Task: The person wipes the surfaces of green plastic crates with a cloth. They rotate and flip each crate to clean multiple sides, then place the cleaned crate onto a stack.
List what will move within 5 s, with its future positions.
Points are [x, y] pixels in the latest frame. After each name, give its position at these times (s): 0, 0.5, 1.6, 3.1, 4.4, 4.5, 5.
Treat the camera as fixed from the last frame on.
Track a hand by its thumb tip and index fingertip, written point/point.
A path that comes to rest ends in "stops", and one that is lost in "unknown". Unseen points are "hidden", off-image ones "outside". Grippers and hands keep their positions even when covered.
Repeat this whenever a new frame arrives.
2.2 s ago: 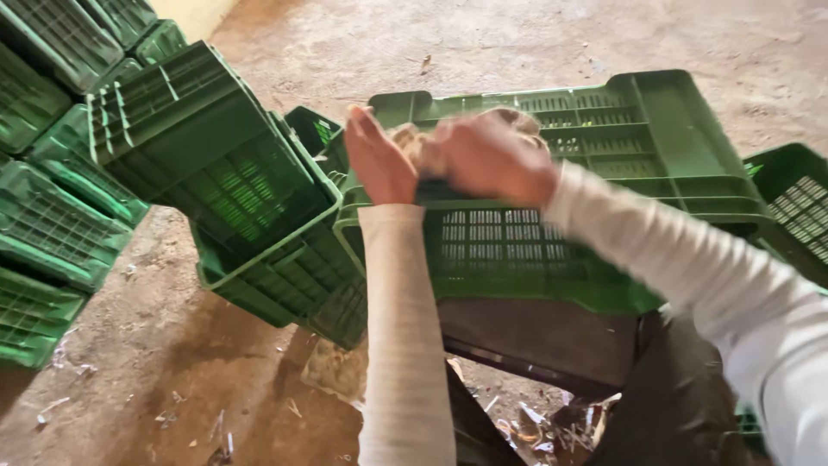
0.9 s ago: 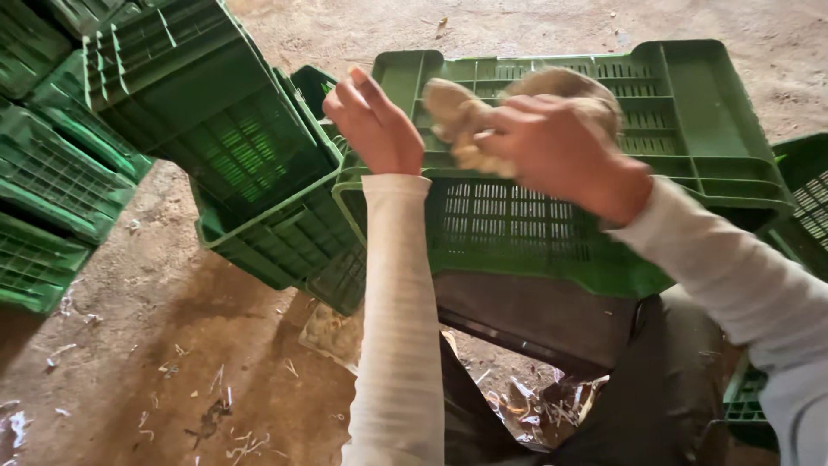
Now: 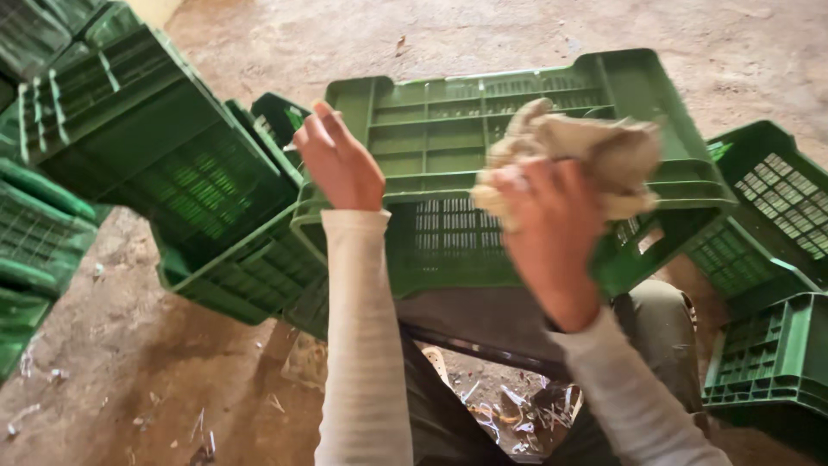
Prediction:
beige cloth rag: [569, 158] [430, 147] [363, 92] [334, 165] [569, 109] [520, 117] [447, 80]
left hand: [323, 106]/[336, 117] [274, 170]/[294, 164] [295, 212]/[311, 210] [308, 211]/[306, 215] [446, 99]/[451, 83] [396, 110]/[421, 87] [421, 103]/[372, 87]
right hand: [510, 200]/[496, 176] [427, 156]/[431, 121] [327, 128]/[330, 133] [288, 206]/[289, 190] [504, 127]/[498, 116] [452, 140]/[451, 140] [391, 123]/[378, 111]

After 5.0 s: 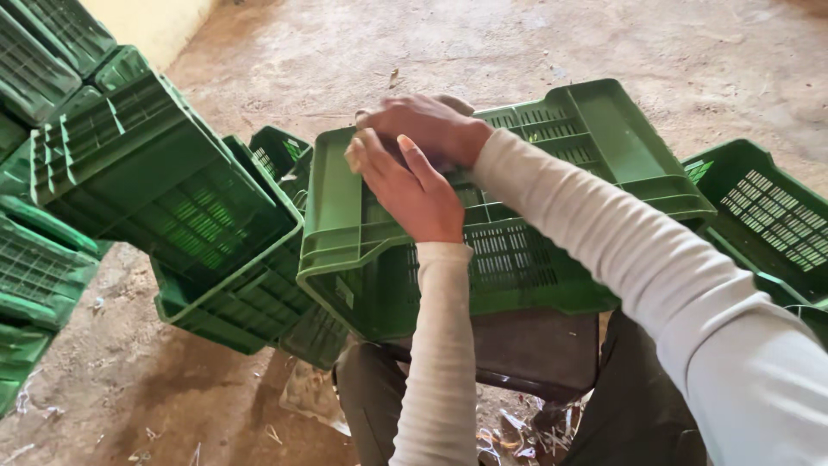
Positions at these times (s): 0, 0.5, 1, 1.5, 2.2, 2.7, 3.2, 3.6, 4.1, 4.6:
green plastic crate: [498, 207] [490, 219] [496, 209] [495, 214] [482, 210] [479, 210] [488, 206] [489, 209] [529, 248] [484, 213]
beige cloth rag: [433, 116] [581, 114] [606, 137] [598, 114] [776, 305] [734, 371] [634, 301] [708, 261] [698, 213] [687, 161]
left hand: [407, 141]/[363, 126] [421, 146]/[405, 139] [475, 162]/[442, 151] [477, 156]/[452, 154] [479, 152]/[456, 149] [298, 329]/[294, 318] [312, 297]/[330, 272] [255, 253]/[286, 225] [248, 196]/[295, 185] [319, 149]/[330, 164]
right hand: [382, 157]/[370, 146] [572, 94]/[566, 87] [647, 155]/[643, 142] [610, 111]/[610, 101] [802, 297]/[787, 285] [744, 345]/[793, 308] [624, 269]/[637, 256] [682, 231]/[704, 212] [693, 196]/[719, 165] [608, 158]/[625, 123]

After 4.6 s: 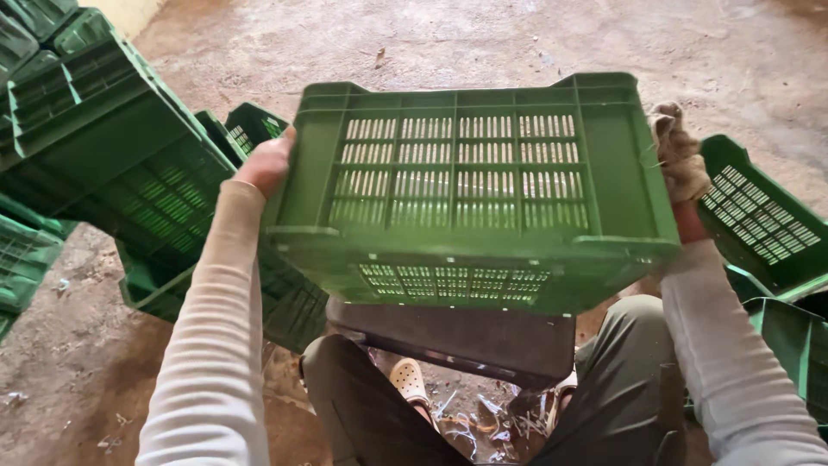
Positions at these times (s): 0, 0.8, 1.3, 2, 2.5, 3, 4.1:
beige cloth rag: [677, 155] [632, 172] [613, 138] [599, 114] [554, 124] [542, 171] [531, 212]
left hand: [295, 127]/[308, 144] [473, 184]/[460, 145] [465, 181]/[456, 145] [460, 178]/[454, 143] [460, 178]/[453, 142] [458, 175]/[454, 142] [437, 165]/[418, 139]
right hand: [598, 149]/[616, 112] [609, 186]/[614, 143] [600, 130]/[608, 106] [586, 107]/[595, 82] [521, 130]/[547, 109] [518, 195]/[511, 154] [510, 242]/[501, 208]

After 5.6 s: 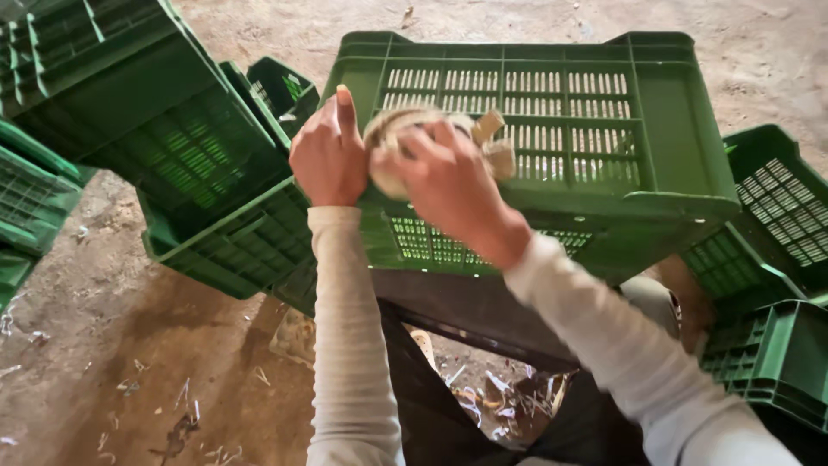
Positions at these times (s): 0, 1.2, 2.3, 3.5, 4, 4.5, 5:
green plastic crate: [520, 158] [521, 165] [492, 179] [504, 207] [503, 205] [510, 210] [501, 208]
beige cloth rag: [427, 145] [552, 285] [694, 249] [673, 255] [647, 151] [647, 109] [689, 268]
left hand: [348, 98]/[354, 113] [369, 109]/[352, 110] [283, 154]/[270, 155] [525, 145]/[502, 114] [553, 189]/[531, 144] [546, 184]/[530, 143] [546, 185]/[532, 143]
right hand: [404, 174]/[381, 163] [558, 301]/[550, 292] [768, 209]/[745, 189] [686, 265]/[759, 218] [655, 151]/[678, 112] [650, 109]/[680, 98] [693, 287]/[730, 259]

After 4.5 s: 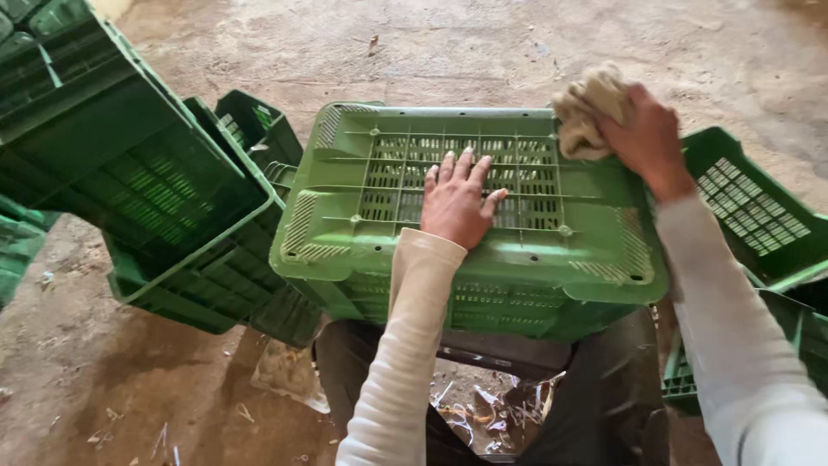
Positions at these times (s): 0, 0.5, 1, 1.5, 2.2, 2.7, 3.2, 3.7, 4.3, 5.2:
green plastic crate: [471, 217] [462, 216] [468, 215] [471, 213] [462, 194] [466, 195] [467, 205] [469, 211] [469, 211] [457, 206]
beige cloth rag: [591, 113] [637, 260] [455, 257] [534, 245] [259, 185] [270, 205] [281, 123] [404, 99] [454, 176] [314, 201]
left hand: [502, 190]/[484, 152] [503, 191]/[486, 152] [451, 157]/[451, 139] [299, 167]/[296, 153] [195, 171]/[255, 147] [189, 181]/[262, 148] [273, 162]/[275, 154] [294, 178]/[286, 173] [298, 181]/[284, 174] [266, 170]/[276, 149]
right hand: [593, 112]/[620, 101] [641, 277]/[671, 249] [423, 287]/[450, 252] [531, 251]/[567, 217] [243, 182]/[224, 157] [275, 230]/[247, 209] [283, 129]/[264, 116] [412, 79]/[413, 77] [468, 222]/[469, 198] [306, 223]/[283, 182]

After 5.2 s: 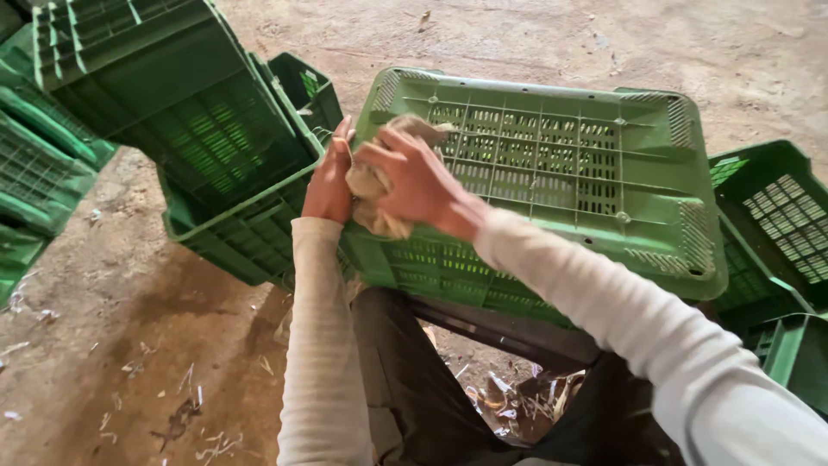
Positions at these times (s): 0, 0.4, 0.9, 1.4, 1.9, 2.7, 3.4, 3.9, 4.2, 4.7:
green plastic crate: [528, 194] [538, 201] [525, 198] [522, 198] [531, 195] [516, 199] [550, 188] [571, 176] [566, 173] [566, 161]
beige cloth rag: [386, 175] [496, 105] [573, 166] [689, 228] [479, 209] [672, 351] [706, 312] [724, 309] [743, 306] [762, 372]
left hand: [340, 138]/[347, 118] [363, 151]/[350, 133] [365, 158]/[347, 130] [367, 162]/[348, 134] [378, 164]/[353, 139] [335, 247]/[340, 226] [350, 224]/[348, 207] [353, 159]/[360, 168] [352, 153]/[357, 162] [325, 128]/[350, 126]
right hand: [375, 196]/[358, 153] [488, 87]/[477, 73] [579, 170]/[582, 147] [704, 235]/[734, 221] [469, 229]/[484, 196] [693, 318]/[713, 279] [760, 285]/[757, 274] [763, 298]/[768, 268] [763, 283]/[755, 258] [790, 359]/[822, 317]

